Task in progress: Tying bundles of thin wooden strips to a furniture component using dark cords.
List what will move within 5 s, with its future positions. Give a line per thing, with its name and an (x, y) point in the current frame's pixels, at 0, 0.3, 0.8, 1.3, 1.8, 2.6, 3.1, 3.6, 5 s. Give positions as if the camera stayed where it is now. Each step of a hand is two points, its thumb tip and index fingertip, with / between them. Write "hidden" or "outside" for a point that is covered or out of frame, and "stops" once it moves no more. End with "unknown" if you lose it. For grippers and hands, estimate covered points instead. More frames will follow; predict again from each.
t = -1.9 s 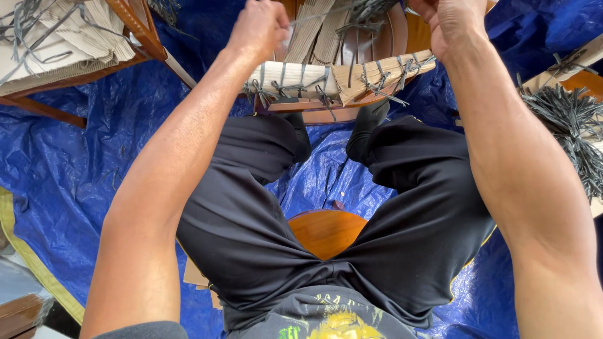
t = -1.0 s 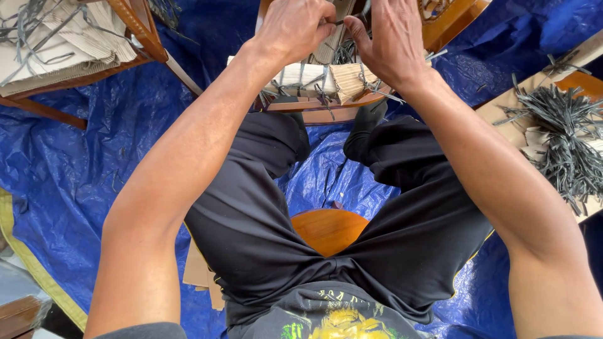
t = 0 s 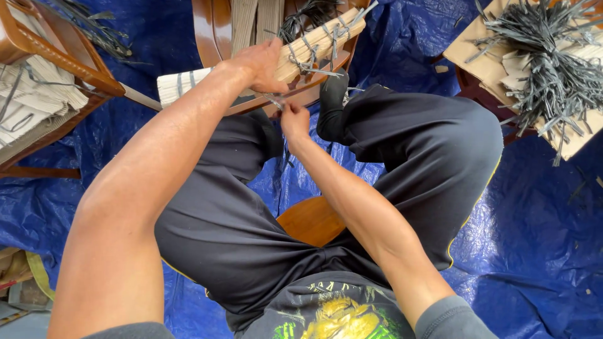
dark gray tying cord: (281, 104) (283, 96) (287, 83) (282, 71) (260, 75) (262, 85) (263, 89) (272, 95) (275, 90)
left hand: (285, 93)/(274, 49) (294, 58)/(272, 57) (285, 55)/(281, 52) (273, 47)/(270, 46) (256, 81)/(257, 78) (265, 92)/(260, 92) (263, 93)/(259, 93) (284, 98)/(271, 90) (277, 91)/(275, 88)
right hand: (284, 103)/(275, 106) (282, 87)/(278, 85) (281, 93)/(275, 93) (289, 97)/(291, 107) (262, 83)/(266, 78) (269, 87)/(270, 80) (267, 86)/(269, 79) (271, 87)/(276, 81) (275, 89)/(278, 81)

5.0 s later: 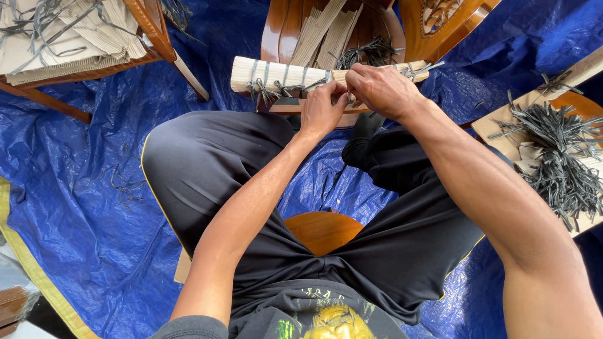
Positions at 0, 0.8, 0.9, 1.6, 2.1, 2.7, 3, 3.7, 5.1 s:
left hand: (348, 94)/(346, 91) (349, 95)/(342, 96) (349, 97)/(339, 98) (352, 99)/(341, 98) (348, 108)/(344, 102) (346, 117)/(343, 117) (352, 114)/(346, 115) (358, 105)/(357, 101) (353, 104)/(348, 110)
right hand: (351, 90)/(356, 85) (353, 94)/(357, 86) (354, 94)/(356, 87) (355, 94)/(356, 88) (358, 87)/(363, 82) (359, 70)/(369, 63) (360, 78)/(364, 75) (355, 71)/(361, 77) (352, 85)/(354, 86)

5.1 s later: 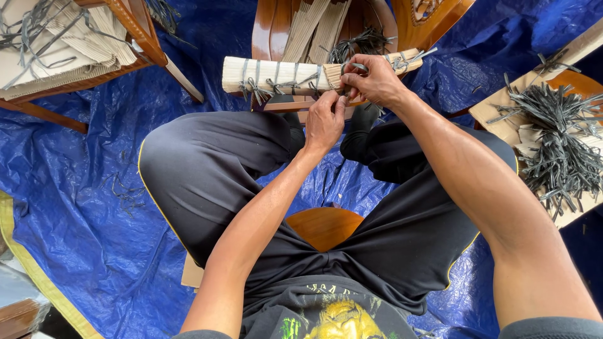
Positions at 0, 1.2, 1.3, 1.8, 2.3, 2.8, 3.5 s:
left hand: (345, 96)/(341, 103) (341, 90)/(343, 67) (341, 92)/(342, 69) (344, 91)/(338, 74) (340, 82)/(343, 74) (341, 89)/(339, 82) (337, 100)/(332, 97)
right hand: (343, 77)/(346, 77) (346, 86)/(347, 86) (347, 88)/(347, 87) (349, 88)/(348, 81) (350, 84)/(352, 75) (351, 82)/(350, 78) (358, 76)/(362, 73)

